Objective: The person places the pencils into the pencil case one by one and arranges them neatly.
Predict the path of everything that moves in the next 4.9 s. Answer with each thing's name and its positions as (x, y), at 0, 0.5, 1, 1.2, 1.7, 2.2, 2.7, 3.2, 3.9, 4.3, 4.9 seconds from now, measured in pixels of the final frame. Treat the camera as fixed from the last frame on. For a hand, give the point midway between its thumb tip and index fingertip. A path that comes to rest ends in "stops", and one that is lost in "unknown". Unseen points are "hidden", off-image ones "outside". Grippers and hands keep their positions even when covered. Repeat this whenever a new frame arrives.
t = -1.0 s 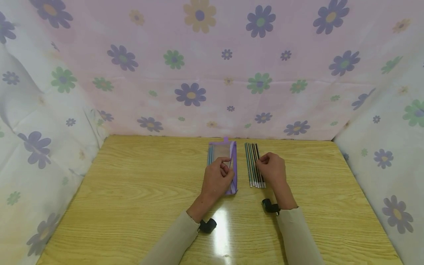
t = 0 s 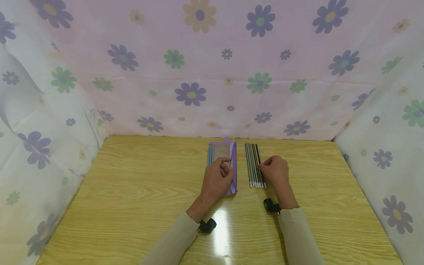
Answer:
dark pencil with eraser: (261, 165) (263, 166) (264, 167) (264, 167) (264, 168) (263, 167) (258, 167) (252, 168) (244, 169) (241, 169) (238, 169)
right hand: (258, 167) (258, 171) (260, 171) (260, 171) (260, 172) (259, 170) (255, 171) (250, 170) (241, 170) (237, 170) (234, 168)

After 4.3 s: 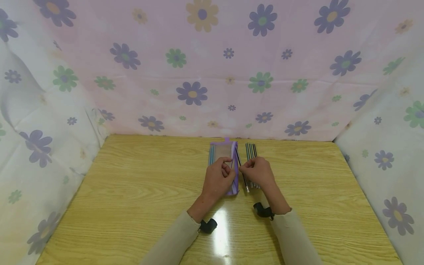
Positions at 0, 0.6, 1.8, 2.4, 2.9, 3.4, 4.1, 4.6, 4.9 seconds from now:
right hand: (238, 170) (235, 168) (234, 167) (241, 164) (250, 163) (256, 163) (256, 167) (256, 171) (256, 171)

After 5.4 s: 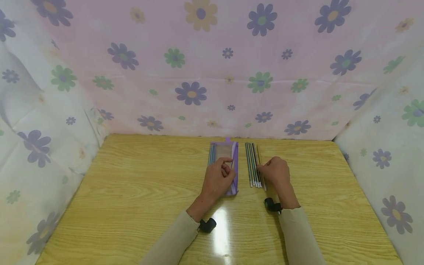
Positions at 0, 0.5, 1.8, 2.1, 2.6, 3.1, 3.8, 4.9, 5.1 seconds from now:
yellow pencil with eraser: (261, 167) (260, 167) (252, 168) (250, 168) (246, 169) (242, 168) (238, 168) hidden hidden
right hand: (256, 172) (256, 171) (249, 171) (247, 171) (243, 170) (239, 168) (234, 167) stops

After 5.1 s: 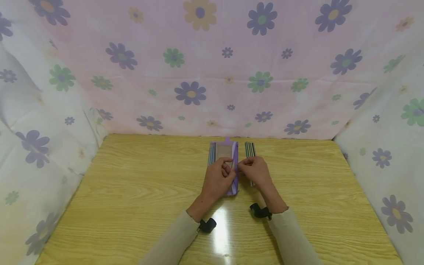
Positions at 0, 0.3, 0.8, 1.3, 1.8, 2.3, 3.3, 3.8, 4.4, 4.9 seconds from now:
right hand: (235, 166) (240, 164) (248, 162) (253, 161) (254, 165) (254, 166) (255, 171) stops

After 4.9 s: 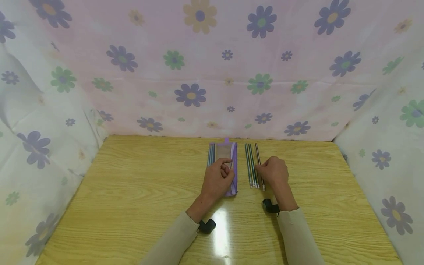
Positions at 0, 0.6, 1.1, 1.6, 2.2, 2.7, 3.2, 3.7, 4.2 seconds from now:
dark pencil with eraser: (260, 167) (257, 167) (253, 168) (248, 169) (245, 169) (241, 170) (238, 169) (235, 168) hidden
right hand: (256, 172) (252, 171) (249, 171) (245, 172) (242, 171) (237, 170) (234, 168) stops

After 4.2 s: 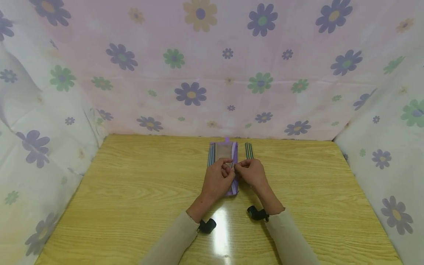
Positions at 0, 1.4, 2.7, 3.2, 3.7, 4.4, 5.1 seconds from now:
yellow pencil with eraser: hidden (255, 165) (257, 166) (258, 167) (258, 167) (254, 167) (247, 168)
right hand: (231, 167) (250, 162) (254, 171) (254, 172) (254, 171) (250, 172) (245, 172)

